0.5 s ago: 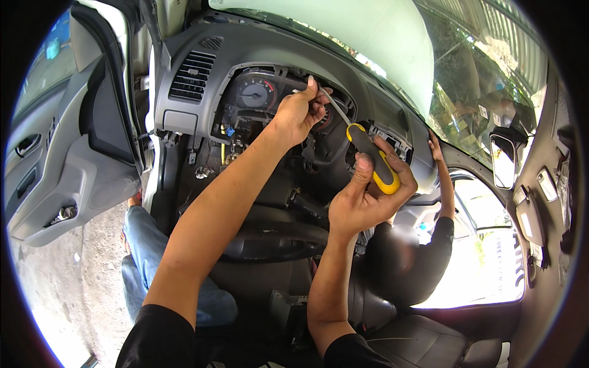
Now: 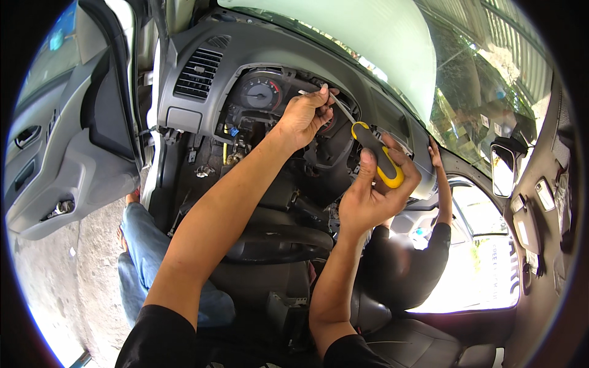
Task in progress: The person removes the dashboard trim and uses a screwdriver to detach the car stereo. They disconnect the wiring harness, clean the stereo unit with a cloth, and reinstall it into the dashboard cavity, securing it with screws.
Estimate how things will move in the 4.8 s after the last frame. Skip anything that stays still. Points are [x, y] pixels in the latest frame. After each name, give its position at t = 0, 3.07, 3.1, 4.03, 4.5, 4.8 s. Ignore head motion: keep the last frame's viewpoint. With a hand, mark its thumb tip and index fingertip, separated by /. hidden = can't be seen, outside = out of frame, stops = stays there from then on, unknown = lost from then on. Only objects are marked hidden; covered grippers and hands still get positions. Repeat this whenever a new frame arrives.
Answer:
yellow and black screwdriver: [366, 139] [374, 128] [374, 129] [370, 119] [372, 119] [393, 167]
left hand: [325, 85]/[335, 93] [346, 95]/[358, 109] [346, 93]/[358, 108] [318, 111]/[331, 116] [302, 128]/[309, 129] [314, 125]/[316, 137]
right hand: [370, 148]/[394, 149] [397, 165]/[408, 149] [397, 159]/[411, 150] [383, 130]/[407, 151] [377, 126]/[396, 124] [406, 180]/[413, 178]

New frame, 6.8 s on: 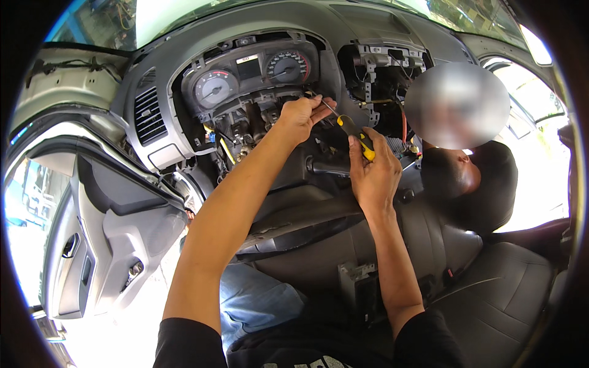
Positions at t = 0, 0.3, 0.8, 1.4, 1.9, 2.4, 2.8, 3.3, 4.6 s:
yellow and black screwdriver: [348, 126] [344, 113] [345, 110] [346, 113] [343, 115] [348, 114] [349, 114] [344, 116] [295, 163]
left hand: [319, 97]/[323, 98] [326, 96]/[333, 101] [335, 88]/[336, 100] [335, 93]/[337, 102] [335, 95]/[337, 105] [336, 95]/[338, 105] [339, 97]/[341, 105] [336, 97]/[340, 105] [217, 120]/[233, 105]
right hand: [354, 138]/[367, 130] [349, 121]/[365, 128] [369, 127]/[376, 139] [360, 133]/[372, 119] [351, 123]/[362, 125] [353, 126]/[361, 120] [352, 130]/[360, 121] [350, 127]/[359, 116] [302, 183]/[310, 173]

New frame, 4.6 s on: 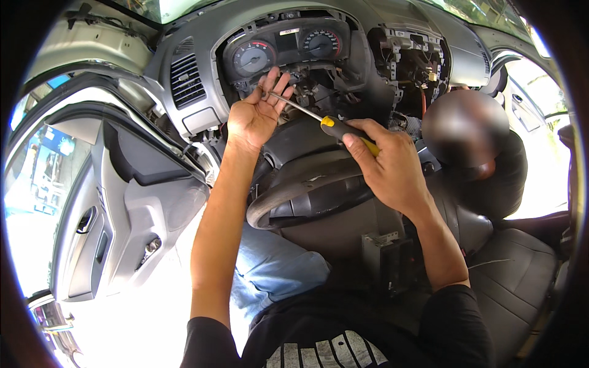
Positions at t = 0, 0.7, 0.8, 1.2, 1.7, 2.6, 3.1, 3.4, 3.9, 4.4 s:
yellow and black screwdriver: [334, 126] [322, 125] [313, 119] [276, 116] [269, 114] [239, 128] [239, 118] [246, 126] [245, 115] [251, 113]
left hand: [254, 88]/[270, 75] [251, 87]/[262, 74] [254, 87]/[267, 76] [255, 95]/[267, 86] [251, 96]/[265, 86] [229, 112]/[252, 105] [230, 114]/[249, 106] [237, 113]/[250, 113] [231, 106]/[255, 107] [242, 104]/[254, 112]
right hand: [348, 136]/[353, 131] [335, 138]/[340, 131] [326, 130]/[332, 122] [282, 130]/[295, 119] [270, 129]/[284, 117] [236, 146]/[256, 149] [241, 156]/[246, 137] [248, 154]/[253, 135] [237, 114]/[244, 113] [253, 109]/[243, 122]

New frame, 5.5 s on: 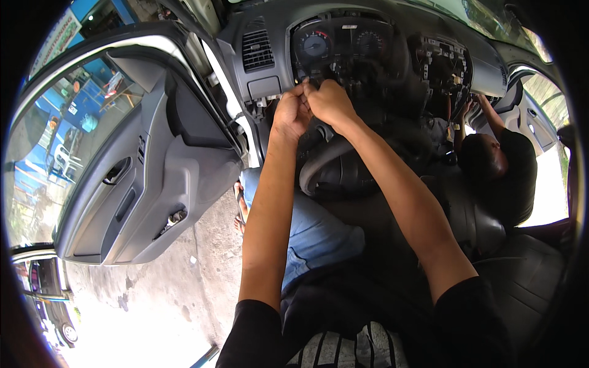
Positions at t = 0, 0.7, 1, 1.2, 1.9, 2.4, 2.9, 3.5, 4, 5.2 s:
yellow and black screwdriver: [311, 86] [247, 220] [262, 284] [259, 286] [257, 287] stops
left hand: [304, 81]/[314, 82] [228, 187]/[240, 183] [246, 258]/[254, 256] [247, 263]/[256, 261] [247, 263]/[255, 264] stops
right hand: [307, 84]/[316, 94] [250, 228]/[258, 227] [253, 185]/[255, 186] [281, 183]/[287, 183] [305, 167]/[309, 162] [337, 173]/[341, 166] [349, 185]/[355, 182] [341, 182]/[345, 172] [342, 181]/[346, 177] [345, 180]/[348, 178]

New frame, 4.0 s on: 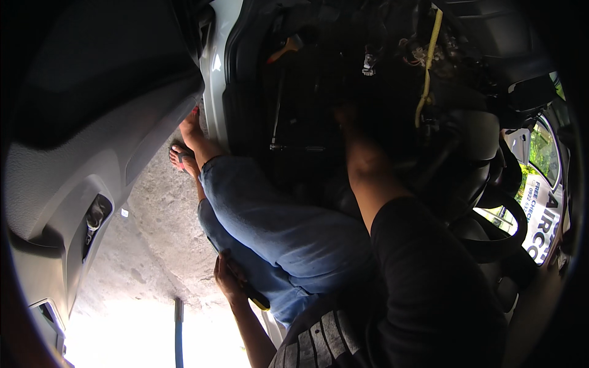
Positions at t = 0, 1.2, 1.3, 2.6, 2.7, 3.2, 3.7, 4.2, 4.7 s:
yellow and black screwdriver: [243, 283] [243, 284] [243, 283] [243, 283] [245, 286] [256, 304] [296, 317] [330, 312] [334, 319]
grey metal car stereo: hidden hidden hidden hidden hidden hidden [446, 261] [430, 247] [446, 246]
left hand: [219, 254]/[230, 249] [219, 253]/[230, 249] [219, 253]/[230, 249] [215, 253]/[231, 263] [213, 253]/[227, 265] [209, 306]/[209, 308] [291, 287]/[295, 297] [321, 292]/[321, 307] [326, 299]/[330, 310]
right hand: [328, 107]/[333, 102] [335, 109]/[338, 105] [335, 108]/[338, 104] [312, 96]/[310, 94] [294, 92]/[289, 91] [221, 244]/[235, 248] [339, 326]/[340, 316] [431, 241]/[446, 232] [446, 245]/[454, 233]

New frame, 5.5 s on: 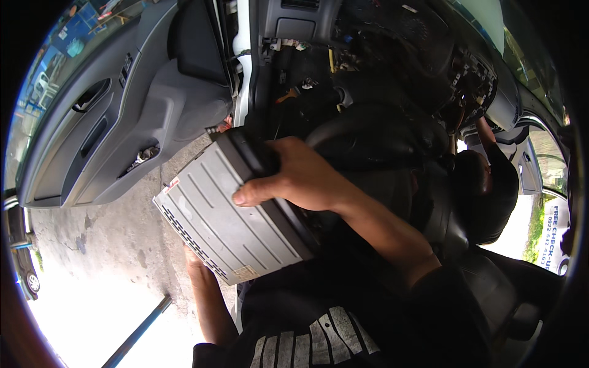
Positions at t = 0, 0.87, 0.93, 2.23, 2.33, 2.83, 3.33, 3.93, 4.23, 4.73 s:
yellow and black screwdriver: hidden [205, 230] [204, 231] [207, 275] [205, 269] [206, 235] [209, 230] [216, 231] stops
grey metal car stereo: [237, 208] [226, 192] [226, 193] [244, 265] [241, 259] [228, 196] [221, 193] stops
paintbrush with red-tipped wooden handle: [290, 94] [290, 94] [290, 94] [288, 103] [284, 103] [230, 89] [193, 226] [156, 256] [152, 247] [200, 246]
left hand: [178, 225]/[205, 211] [191, 201]/[205, 204] [194, 202]/[207, 207] [224, 278]/[207, 261] [214, 269]/[208, 256] [202, 207]/[211, 210] [199, 195]/[212, 203] [198, 196]/[213, 209] [196, 197]/[212, 200] [207, 197]/[213, 192]
right hand: [243, 200]/[247, 176] [242, 170]/[235, 164] [242, 171]/[235, 165] [287, 100]/[290, 102] [281, 102]/[287, 106] [231, 93]/[239, 90] [220, 186]/[220, 182] [191, 208]/[180, 207] [195, 212]/[184, 209] [236, 212]/[233, 206]

